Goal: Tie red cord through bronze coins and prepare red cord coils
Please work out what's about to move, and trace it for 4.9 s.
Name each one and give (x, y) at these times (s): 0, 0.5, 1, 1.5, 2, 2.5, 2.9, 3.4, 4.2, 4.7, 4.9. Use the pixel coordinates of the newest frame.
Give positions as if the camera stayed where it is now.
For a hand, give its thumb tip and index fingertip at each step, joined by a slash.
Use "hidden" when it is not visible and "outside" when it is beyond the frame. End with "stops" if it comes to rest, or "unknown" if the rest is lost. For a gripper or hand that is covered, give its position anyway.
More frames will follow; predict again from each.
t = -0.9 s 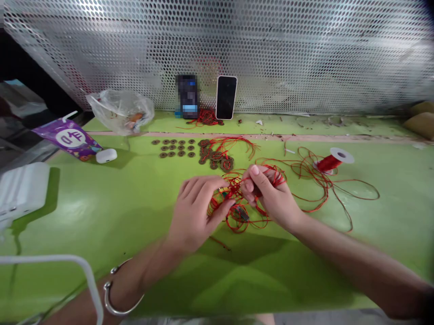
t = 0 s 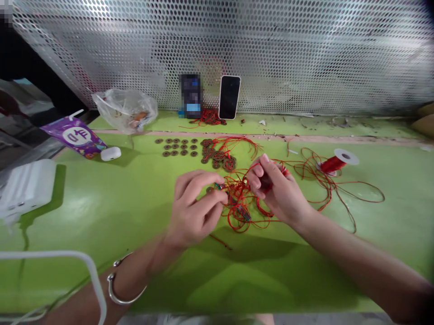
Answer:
long red cord: (264, 181) (264, 188) (270, 185) (277, 180) (310, 162) (358, 151) (340, 162) (414, 138) (311, 178) (284, 193) (284, 199)
tangled red cord bundle: (232, 194) (225, 200) (229, 201) (209, 187) (210, 189) (222, 193) (241, 197) (243, 199) (235, 203) stops
left hand: (218, 193)/(226, 202) (235, 205)/(236, 194) (235, 198)/(237, 196) (193, 167)/(191, 165) (179, 164)/(172, 154) (191, 163)/(198, 159) (252, 193)/(259, 182) (265, 196)/(267, 197) (233, 197)/(238, 194) (237, 193)/(235, 192) (236, 192)/(234, 192)
right hand: (264, 153)/(260, 177) (260, 164)/(260, 190) (266, 162)/(268, 190) (276, 147)/(283, 175) (339, 112)/(348, 141) outside/(424, 131) (427, 78)/(403, 142) outside (267, 190)/(263, 176) (241, 200)/(239, 198) (239, 200)/(239, 201)

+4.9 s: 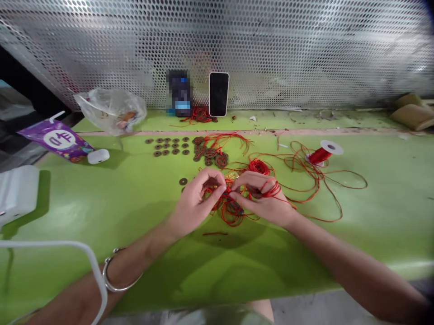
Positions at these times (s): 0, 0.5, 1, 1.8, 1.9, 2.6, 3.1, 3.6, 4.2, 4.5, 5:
long red cord: (271, 190) (265, 189) (259, 190) (285, 170) (288, 169) (317, 159) (315, 168) (265, 214) (284, 183) (280, 188) (275, 214)
tangled red cord bundle: (226, 199) (228, 203) (228, 207) (226, 197) (221, 197) (219, 197) (228, 185) stops
left hand: (226, 187)/(224, 187) (224, 197)/(228, 199) (228, 200)/(229, 202) (213, 194)/(217, 200) (206, 186)/(209, 193) (115, 151)/(122, 151) (276, 191)/(272, 166) (275, 137)/(273, 152) (260, 198)/(258, 207) (252, 204)/(249, 216) (246, 207)/(241, 220)
right hand: (230, 195)/(230, 195) (234, 197)/(238, 197) (229, 195)/(230, 201) (289, 140)/(290, 149) (293, 136)/(297, 145) (342, 120)/(345, 129) (285, 156)/(281, 162) (231, 226)/(242, 236) (289, 176)/(268, 151) (309, 146)/(275, 155) (274, 175)/(275, 244)

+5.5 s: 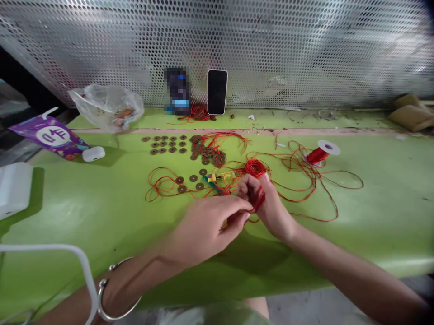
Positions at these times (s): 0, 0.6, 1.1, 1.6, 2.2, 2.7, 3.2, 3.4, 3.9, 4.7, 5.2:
long red cord: (259, 199) (278, 196) (254, 225) (249, 214) (264, 192) (267, 208) (252, 227) (251, 203) (266, 199) (271, 190) (281, 176)
tangled red cord bundle: (218, 193) (218, 193) (218, 193) (218, 193) (218, 193) (218, 193) (218, 193) (218, 193) (218, 193) (214, 205) (199, 210)
left hand: (244, 215)/(252, 215) (250, 222)/(253, 230) (238, 204)/(232, 215) (240, 212)/(249, 212) (250, 227)/(252, 228) (242, 221)/(242, 230) (244, 207)/(236, 221) (240, 207)/(238, 218) (246, 218)/(245, 227) (228, 199)/(230, 205) (202, 183)/(189, 202)
right hand: (260, 172)/(245, 198) (291, 148)/(297, 175) (255, 178)/(241, 236) (243, 184)/(238, 215) (260, 165)/(264, 181) (262, 194)/(264, 206) (235, 238)/(237, 249) (237, 215)/(243, 219) (269, 173)/(254, 170) (263, 162)/(239, 189) (282, 145)/(268, 167)

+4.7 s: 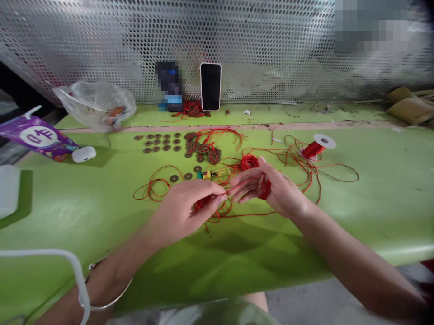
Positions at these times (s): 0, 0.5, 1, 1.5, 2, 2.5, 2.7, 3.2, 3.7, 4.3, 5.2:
long red cord: (264, 186) (274, 171) (288, 162) (283, 189) (280, 200) (267, 214) (249, 218) (263, 192) (264, 219) (244, 218) (267, 209)
tangled red cord bundle: (207, 203) (190, 209) (189, 212) (181, 188) (182, 192) stops
left hand: (221, 197)/(224, 203) (193, 182)/(180, 202) (208, 221)/(193, 238) (197, 193)/(192, 195) (262, 230)/(254, 208) unknown
right hand: (256, 158)/(232, 186) (276, 140)/(262, 163) (307, 134)/(297, 131) (319, 138)/(336, 161) (314, 136)/(286, 177) (266, 164)/(248, 219) (247, 170)/(222, 230) (275, 155)/(262, 176) (269, 179)/(270, 250) (243, 184)/(226, 218) (272, 166)/(265, 228)

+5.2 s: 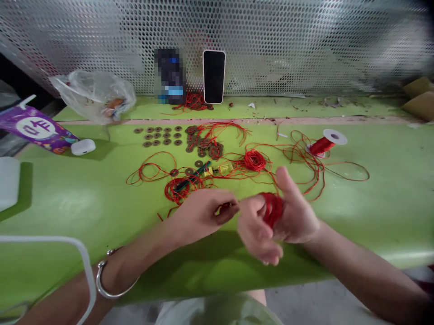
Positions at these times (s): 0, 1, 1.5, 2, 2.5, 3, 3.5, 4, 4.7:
long red cord: (272, 209) (251, 197) (260, 191) (277, 186) (280, 196) (277, 199) (304, 172) (336, 151) (296, 179)
tangled red cord bundle: (182, 189) (182, 189) (182, 189) (182, 189) (182, 189) (189, 191) (182, 185) (175, 184) (172, 177)
right hand: (279, 162)/(270, 230) (247, 174)/(255, 212) (259, 160)/(241, 198) (285, 142)/(277, 164) (316, 144)/(310, 169) (347, 152)/(331, 209) (389, 126)/(385, 173) (352, 132)/(347, 172) (326, 133)/(306, 166)

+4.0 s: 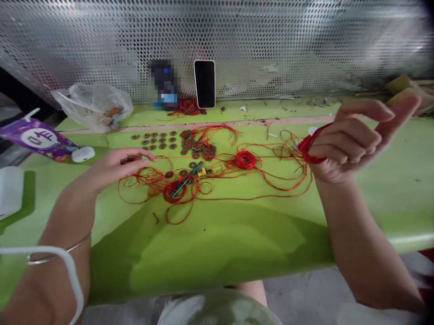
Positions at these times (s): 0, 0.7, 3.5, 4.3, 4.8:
long red cord: (310, 146) (276, 173) (267, 196) (261, 199) (247, 212)
left hand: (151, 161)/(154, 160) (252, 211)/(240, 223) (251, 205)/(251, 209) (246, 205)/(245, 206) (236, 203)/(244, 204)
right hand: (324, 128)/(319, 164) (295, 130)/(281, 160) unknown

